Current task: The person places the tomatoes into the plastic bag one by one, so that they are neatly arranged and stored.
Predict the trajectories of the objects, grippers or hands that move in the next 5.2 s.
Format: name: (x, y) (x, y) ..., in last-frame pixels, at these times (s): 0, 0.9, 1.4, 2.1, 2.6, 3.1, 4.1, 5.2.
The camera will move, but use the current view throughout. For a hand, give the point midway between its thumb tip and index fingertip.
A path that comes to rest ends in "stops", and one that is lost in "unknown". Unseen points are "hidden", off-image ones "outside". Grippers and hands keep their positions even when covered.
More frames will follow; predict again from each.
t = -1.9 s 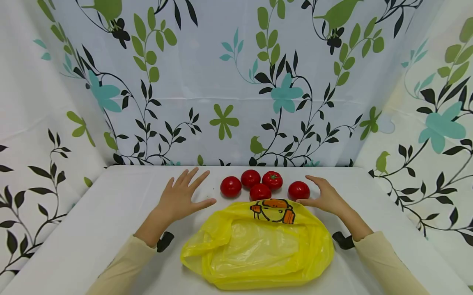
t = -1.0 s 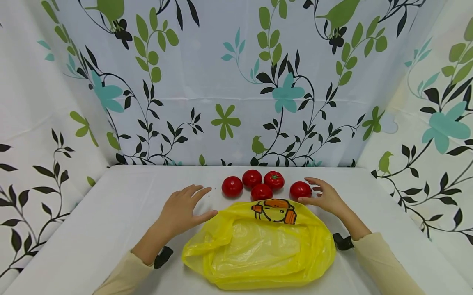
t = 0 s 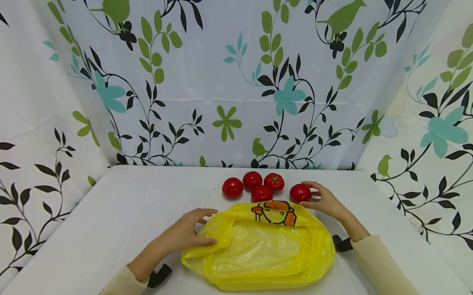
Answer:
red tomato: (300, 193) (301, 194) (301, 194) (303, 191) (306, 187) (308, 184) (292, 183) (255, 203)
right hand: (297, 192) (296, 192) (296, 192) (299, 188) (302, 185) (304, 181) (289, 181) (252, 202)

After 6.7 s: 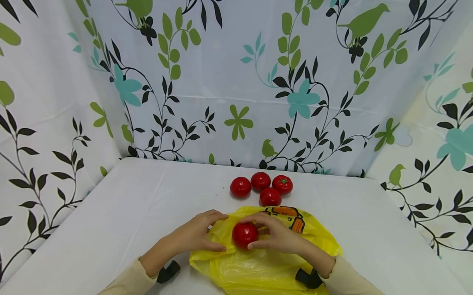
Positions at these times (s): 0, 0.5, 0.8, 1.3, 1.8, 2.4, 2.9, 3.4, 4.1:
right hand: (240, 231) (239, 233) (240, 233) (244, 224) (249, 208) (257, 200) (261, 193) (264, 191) (265, 196)

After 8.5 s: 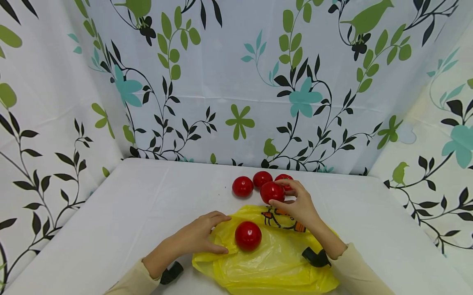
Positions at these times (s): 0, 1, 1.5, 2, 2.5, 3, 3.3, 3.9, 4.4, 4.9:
red tomato: (272, 193) (272, 204) (271, 210) (272, 215) (271, 221) (270, 227) stops
right hand: (269, 191) (269, 202) (267, 208) (268, 213) (265, 219) (265, 223) (265, 223) (267, 218) (271, 210) (277, 194)

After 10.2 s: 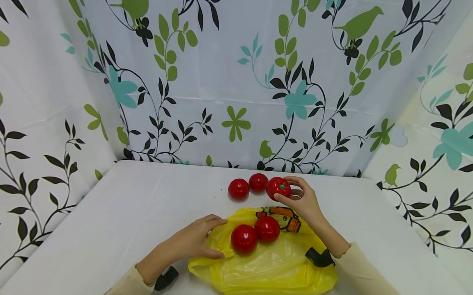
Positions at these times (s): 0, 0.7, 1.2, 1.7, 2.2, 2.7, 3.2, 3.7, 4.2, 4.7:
red tomato with green stem: (278, 189) (284, 194) (287, 199) (293, 209) (293, 217) (293, 224) (293, 227) (293, 228) stops
right hand: (276, 186) (282, 191) (286, 195) (290, 206) (289, 213) (287, 220) (287, 225) (286, 224) (287, 218) (287, 210)

